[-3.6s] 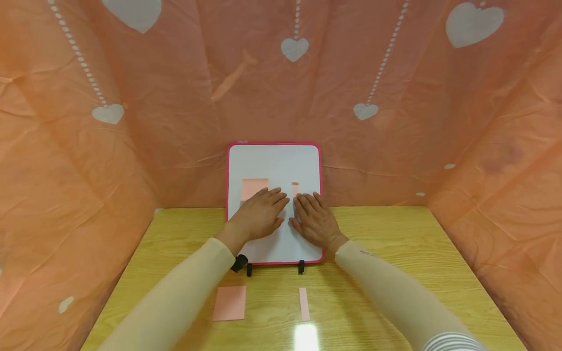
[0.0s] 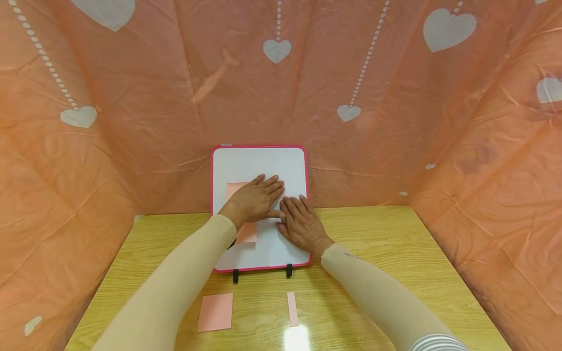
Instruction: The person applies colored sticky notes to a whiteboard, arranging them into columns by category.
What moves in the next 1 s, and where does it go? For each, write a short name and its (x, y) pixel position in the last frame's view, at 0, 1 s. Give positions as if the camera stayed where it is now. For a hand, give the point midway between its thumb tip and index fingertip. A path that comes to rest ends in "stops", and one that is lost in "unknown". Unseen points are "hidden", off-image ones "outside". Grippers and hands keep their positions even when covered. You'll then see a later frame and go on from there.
left hand: (280, 202) (277, 214)

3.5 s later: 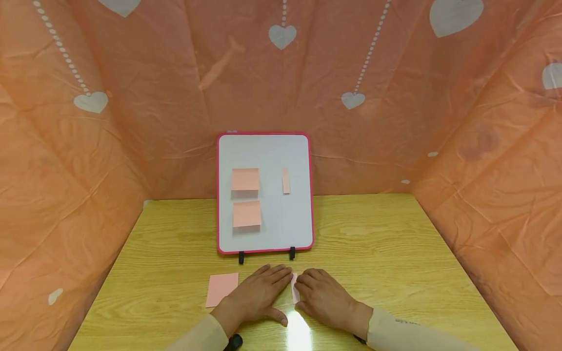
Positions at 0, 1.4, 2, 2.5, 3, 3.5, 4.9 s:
narrow pink sticky note strip: (295, 289) (295, 289) (295, 289) (295, 289) (295, 290) (295, 289) (296, 276)
right hand: (293, 297) (293, 301) (293, 299) (292, 295) (294, 290) (295, 290) (295, 267)

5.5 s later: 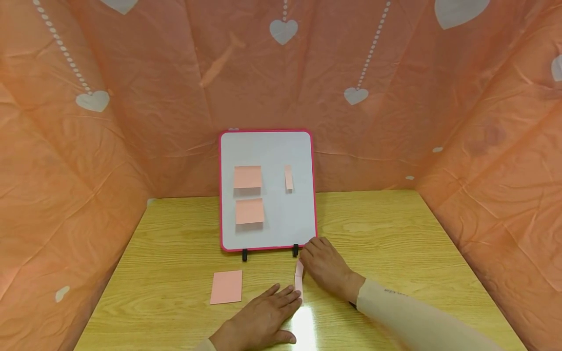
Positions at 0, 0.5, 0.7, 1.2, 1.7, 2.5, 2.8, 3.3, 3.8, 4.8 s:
narrow pink sticky note strip: (299, 268) (299, 266) (299, 265) (299, 242) (296, 216) (290, 203) stops
right hand: (300, 259) (300, 258) (299, 257) (300, 242) (297, 220) (290, 206) (290, 205) (290, 206) (290, 210) (288, 221)

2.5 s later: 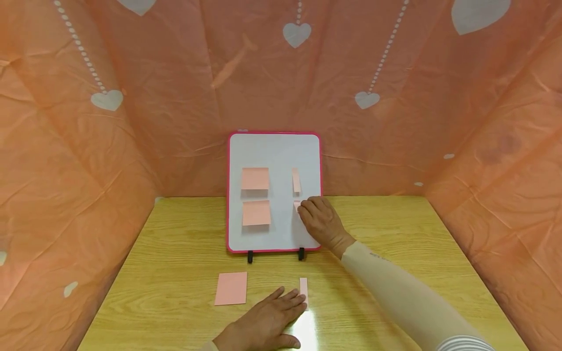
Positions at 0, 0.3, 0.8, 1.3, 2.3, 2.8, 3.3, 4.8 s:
right hand: (298, 209) (298, 208) (297, 209) (297, 212) (295, 223) (294, 224) (293, 225) (292, 230)

